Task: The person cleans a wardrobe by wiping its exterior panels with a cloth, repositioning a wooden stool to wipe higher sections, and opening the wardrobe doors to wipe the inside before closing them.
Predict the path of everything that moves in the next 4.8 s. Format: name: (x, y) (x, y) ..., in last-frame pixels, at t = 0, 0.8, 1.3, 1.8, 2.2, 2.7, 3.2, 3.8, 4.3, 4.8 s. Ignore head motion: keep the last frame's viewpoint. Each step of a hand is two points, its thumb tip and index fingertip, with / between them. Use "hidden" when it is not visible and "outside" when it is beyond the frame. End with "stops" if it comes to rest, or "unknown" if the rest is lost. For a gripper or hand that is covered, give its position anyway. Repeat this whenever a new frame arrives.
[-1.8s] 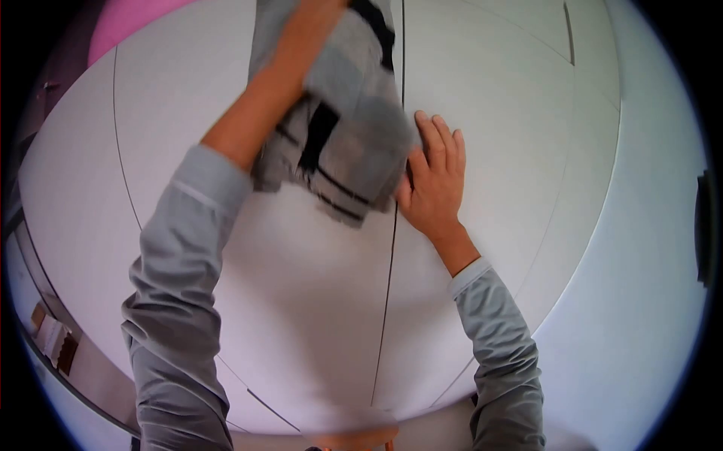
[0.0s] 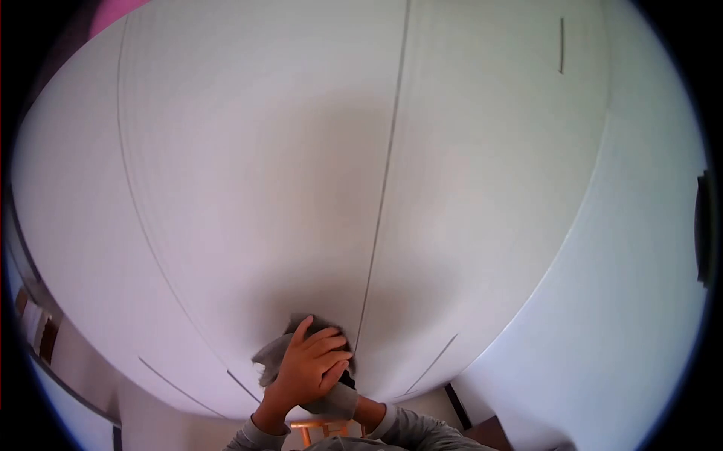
grey cloth with black stripes: (303, 361) (374, 98) (466, 71) (443, 71) (473, 152) (479, 167) (508, 227) (394, 349) (442, 346) (313, 390)
left hand: (340, 367)/(346, 352) (222, 325)/(208, 306) unknown
right hand: (309, 371)/(296, 368) (338, 95)/(348, 37) (435, 64)/(444, 67) (436, 56)/(445, 34) (447, 153)/(454, 144) (470, 163)/(485, 139) (496, 220)/(507, 201) (377, 347)/(383, 344) (427, 342)/(429, 342) (313, 394)/(307, 391)

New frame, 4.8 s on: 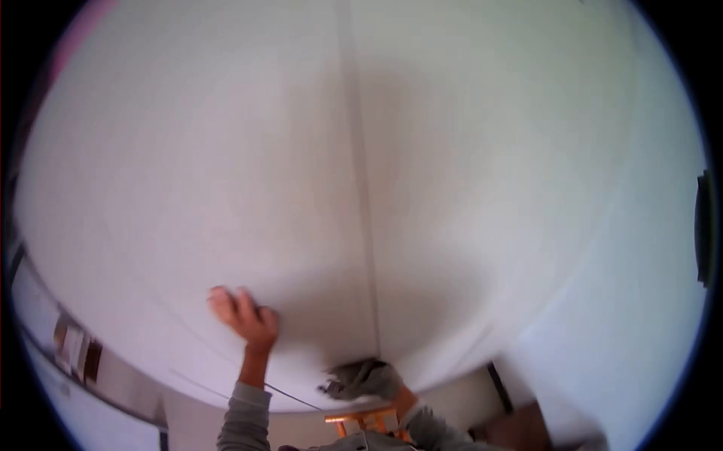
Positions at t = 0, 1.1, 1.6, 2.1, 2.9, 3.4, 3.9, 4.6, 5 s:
grey cloth with black stripes: (359, 380) (369, 352) (289, 338) (241, 327) (242, 328) (241, 328) (191, 320) (146, 294) (140, 308)
left hand: (258, 306)/(239, 289) (319, 344)/(320, 333) (259, 329)/(251, 320) (224, 302)/(214, 295) (223, 300)/(212, 291) (223, 299)/(214, 290) (166, 283)/(155, 277) (120, 259)/(111, 254) (120, 273)/(115, 260)
right hand: (360, 385)/(353, 381) (422, 367)/(408, 357) unknown

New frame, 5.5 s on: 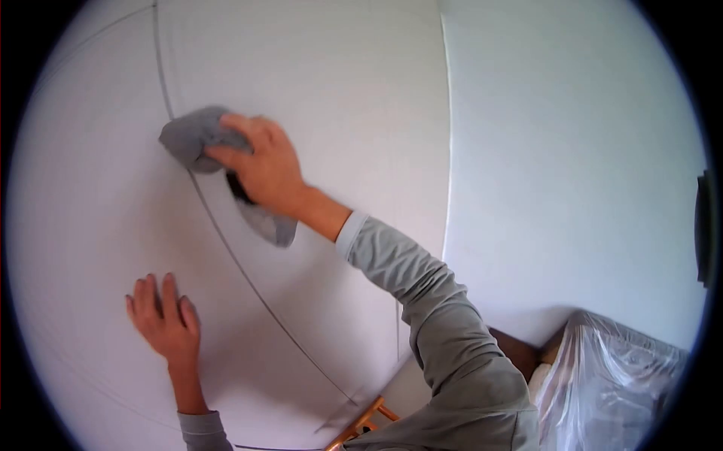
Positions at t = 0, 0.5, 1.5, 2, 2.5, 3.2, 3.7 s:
grey cloth with black stripes: (226, 163) (394, 250) (357, 305) (339, 344) (345, 255) (234, 308) (230, 308)
left hand: (176, 299)/(164, 276) (203, 299)/(189, 276) (239, 287)/(208, 269) (183, 292)/(161, 272) (202, 301)/(188, 277) (216, 312)/(202, 290) (225, 320)/(194, 293)
right hand: (241, 156)/(217, 143) (400, 239)/(412, 230) (351, 324)/(356, 306) (341, 333)/(347, 327) (335, 267)/(341, 249) (271, 210)/(262, 210) (371, 19)/(383, 5)

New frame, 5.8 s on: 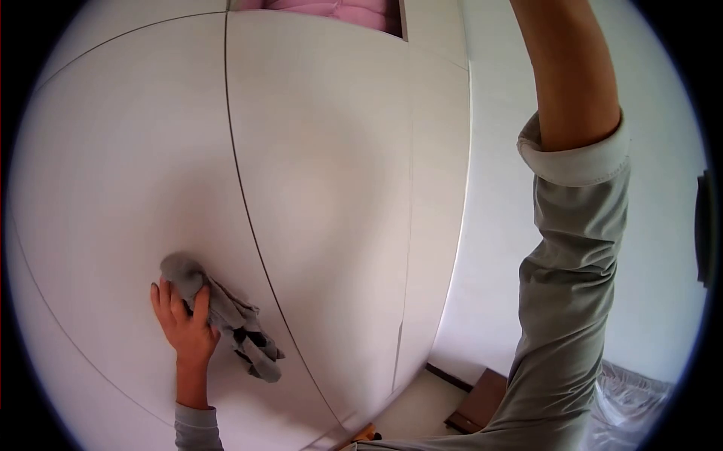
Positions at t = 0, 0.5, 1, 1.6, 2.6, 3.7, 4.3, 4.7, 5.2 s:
grey cloth with black stripes: (224, 313) (231, 315) (273, 189) (213, 87) (341, 60) (434, 76) (479, 91) (506, 103) (537, 119)
tall white wardrobe door: (435, 203) (435, 203) (435, 203) (435, 203) (435, 203) (442, 180) (463, 188) (475, 194) (490, 200)
left hand: (203, 307)/(200, 287) (217, 299)/(208, 285) (232, 247)/(227, 226) (179, 264)/(177, 240) (232, 231)/(231, 204) (227, 231)/(227, 198) unknown

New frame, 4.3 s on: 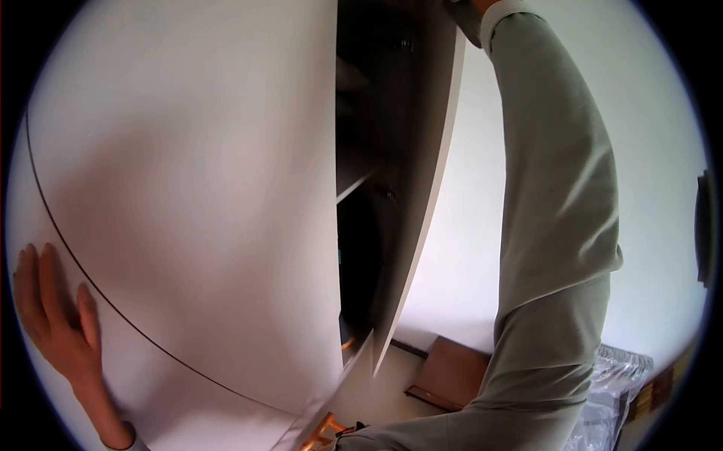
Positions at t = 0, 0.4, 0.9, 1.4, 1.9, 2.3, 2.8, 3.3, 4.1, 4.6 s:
grey cloth with black stripes: (440, 18) (478, 37) (519, 63) (517, 141) (414, 303) (359, 393) (291, 266) (327, 189) (269, 91) outside
tall white wardrobe door: (428, 159) (445, 166) (462, 174) (468, 176) stops

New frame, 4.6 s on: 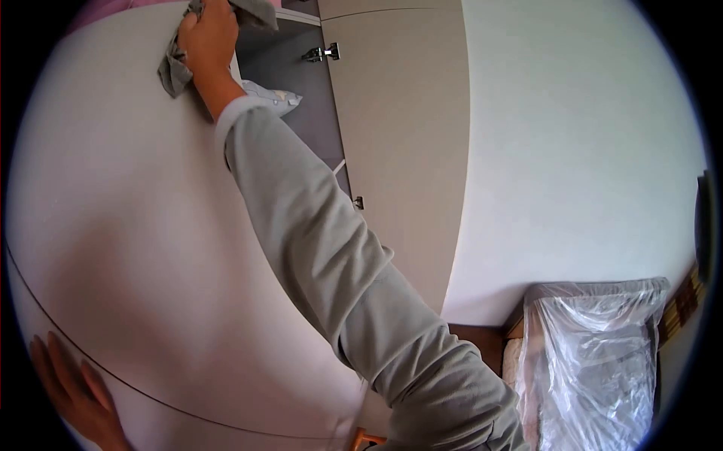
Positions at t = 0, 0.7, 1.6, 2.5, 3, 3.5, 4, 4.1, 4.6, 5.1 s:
grey cloth with black stripes: (203, 39) (309, 350) (312, 438) (190, 399) (208, 371) (208, 355) (212, 355) (212, 357) (216, 371) (212, 376)
tall white wardrobe door: (403, 158) (403, 158) (403, 158) (403, 158) (411, 176) (408, 165) (413, 166) (415, 164) (405, 159) (370, 172)
left hand: (71, 363)/(45, 335) (68, 360)/(49, 335) outside/(300, 432) (198, 417)/(169, 406) (222, 383)/(187, 378) (221, 373)/(195, 358) (227, 377)/(206, 358) (226, 379)/(206, 360) (227, 374)/(207, 369) (224, 388)/(199, 383)
right hand: (187, 22)/(202, 3) (304, 333)/(309, 323) (310, 418)/(302, 426) (399, 323)/(390, 327) (461, 210)/(462, 206) (461, 175)/(466, 170) (457, 182)/(462, 177) (458, 187)/(463, 184) (439, 225)/(440, 212) (385, 251)/(389, 227)

